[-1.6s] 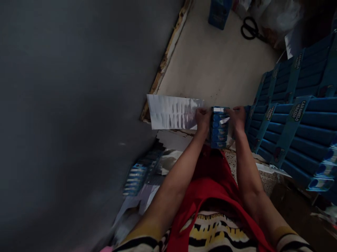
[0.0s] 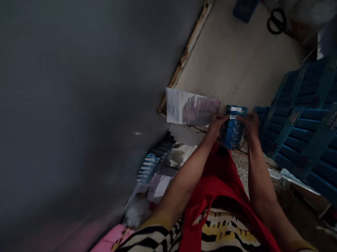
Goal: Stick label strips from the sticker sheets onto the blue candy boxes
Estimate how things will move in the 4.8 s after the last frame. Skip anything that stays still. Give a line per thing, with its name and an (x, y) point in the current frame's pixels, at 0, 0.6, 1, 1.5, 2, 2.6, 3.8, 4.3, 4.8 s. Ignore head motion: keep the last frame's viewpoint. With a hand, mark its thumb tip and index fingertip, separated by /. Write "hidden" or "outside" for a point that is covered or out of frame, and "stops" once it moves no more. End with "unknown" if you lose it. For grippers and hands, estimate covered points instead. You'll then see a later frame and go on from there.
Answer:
shiny silver sticker sheet: (192, 109) (194, 117) (194, 121) (193, 114) (189, 117) (192, 115) (197, 103) stops
left hand: (230, 116)/(225, 117) (184, 98)/(179, 92) (184, 104)/(182, 108) (171, 99)/(174, 109) (170, 103)/(173, 110) (167, 102)/(173, 111) (224, 125)/(223, 126) (225, 122)/(224, 123) (223, 127)/(221, 126)
right hand: (237, 115)/(247, 115) (206, 107)/(204, 101) (193, 104)/(188, 102) (180, 114)/(174, 104) (178, 108)/(177, 99) (179, 113)/(176, 107) (235, 128)/(235, 130) (235, 123)/(238, 126) (244, 122)/(246, 131)

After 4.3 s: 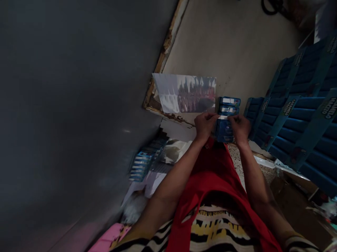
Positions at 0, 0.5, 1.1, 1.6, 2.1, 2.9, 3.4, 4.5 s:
shiny silver sticker sheet: (186, 94) (186, 94) (186, 94) (186, 94) (186, 94) (188, 93) (187, 102) (184, 91)
silver label strip: hidden hidden (224, 132) (222, 130) (222, 125) stops
left hand: (218, 115)/(217, 116) (216, 120)/(214, 119) (226, 135)/(222, 128) (218, 129)/(217, 124) (216, 123)/(217, 119) (195, 100)/(194, 97) (175, 85)/(175, 83) (202, 130)/(204, 126)
right hand: (229, 116)/(232, 119) (237, 114)/(240, 123) (230, 124)/(233, 128) (230, 127)/(237, 128) (229, 123)/(235, 124) (237, 127)/(242, 121) (184, 87)/(176, 78) (214, 135)/(215, 135)

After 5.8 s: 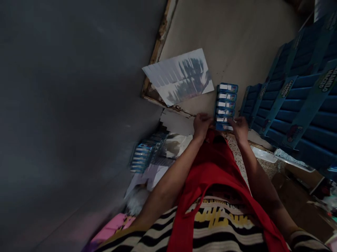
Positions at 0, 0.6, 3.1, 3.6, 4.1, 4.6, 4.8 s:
shiny silver sticker sheet: (181, 76) (181, 76) (190, 108) (196, 112) (201, 116) (198, 114) (197, 116)
small bundle of blue candy boxes: (226, 106) (226, 106) (214, 17) (220, 21) stops
silver label strip: (225, 87) (225, 87) outside outside stops
silver label strip: (224, 96) (224, 96) outside outside stops
silver label strip: (223, 104) (223, 104) (211, 6) (217, 7) stops
silver label strip: (222, 112) (222, 112) (208, 18) (215, 19) stops
silver label strip: (221, 120) (221, 120) (205, 33) (212, 32) stops
silver label strip: (227, 127) (225, 134) (202, 45) (209, 44) stops
left hand: (213, 117)/(207, 115) (222, 132)/(219, 132) (192, 95)/(189, 97) (198, 97)/(195, 98) (200, 99)/(197, 103) stops
right hand: (229, 117)/(236, 120) (227, 127)/(232, 126) (220, 34)/(221, 39) (215, 90)/(210, 79) (206, 106)/(200, 95) (206, 104)/(204, 93) (207, 102)/(199, 94)

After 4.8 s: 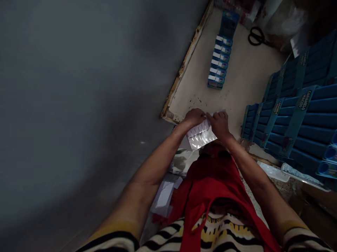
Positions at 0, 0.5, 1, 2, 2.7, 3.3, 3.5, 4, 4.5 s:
shiny silver sticker sheet: (204, 132) (207, 127) (205, 118) (205, 118) (205, 118) (205, 118) (205, 118) (205, 118) (208, 118)
silver label strip: hidden hidden (237, 139) outside outside stops
silver label strip: hidden hidden (239, 160) outside outside outside outside outside outside
left hand: (205, 118)/(204, 119) (202, 113)/(203, 113) (230, 136)/(230, 132) outside/(333, 95) (312, 93)/(301, 88) outside outside outside/(317, 107) (225, 105)/(216, 97)
right hand: (212, 120)/(206, 114) (213, 124)/(213, 124) (243, 149)/(242, 150) outside outside outside outside outside outside

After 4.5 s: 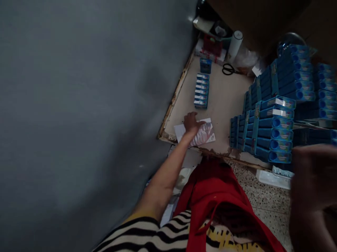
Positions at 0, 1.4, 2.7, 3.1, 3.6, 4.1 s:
shiny silver sticker sheet: (196, 133) (196, 148) (192, 153) (192, 153) (192, 152) (193, 148)
left hand: (209, 121)/(201, 116) (200, 136)/(200, 136) (199, 137)/(200, 138) (200, 137)/(201, 138) (200, 136)/(201, 136) (199, 134)/(200, 135)
right hand: (271, 153)/(286, 145) (210, 132)/(206, 128) (205, 142)/(201, 135) (204, 140)/(202, 134) (206, 139)/(202, 133) (204, 140)/(203, 138)

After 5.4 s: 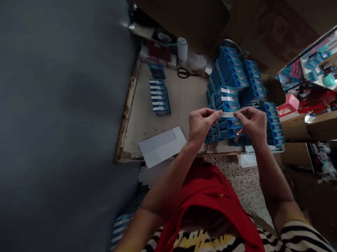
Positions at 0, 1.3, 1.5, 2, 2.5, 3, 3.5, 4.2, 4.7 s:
shiny silver sticker sheet: (163, 146) (163, 146) (163, 146) (163, 146) (163, 146) (163, 146) (165, 144) (164, 155) (162, 158)
silver label strip: (227, 114) (227, 107) stops
silver label strip: (240, 132) (241, 113) (237, 113) (231, 111) (227, 115) stops
left hand: (224, 110)/(220, 116) (212, 105)/(208, 109) (235, 116)/(226, 113) (227, 110)/(221, 118) (224, 114)/(220, 121) (226, 114)/(217, 123) (173, 133)/(169, 129) (171, 136)/(171, 138) (172, 139)/(174, 141)
right hand: (234, 113)/(235, 116) (238, 89)/(242, 98) (237, 85)/(239, 96) (234, 104)/(243, 101) (232, 111)/(238, 108) (231, 114)/(240, 108) (210, 145)/(208, 139) (178, 137)/(175, 132) (181, 142)/(176, 139)

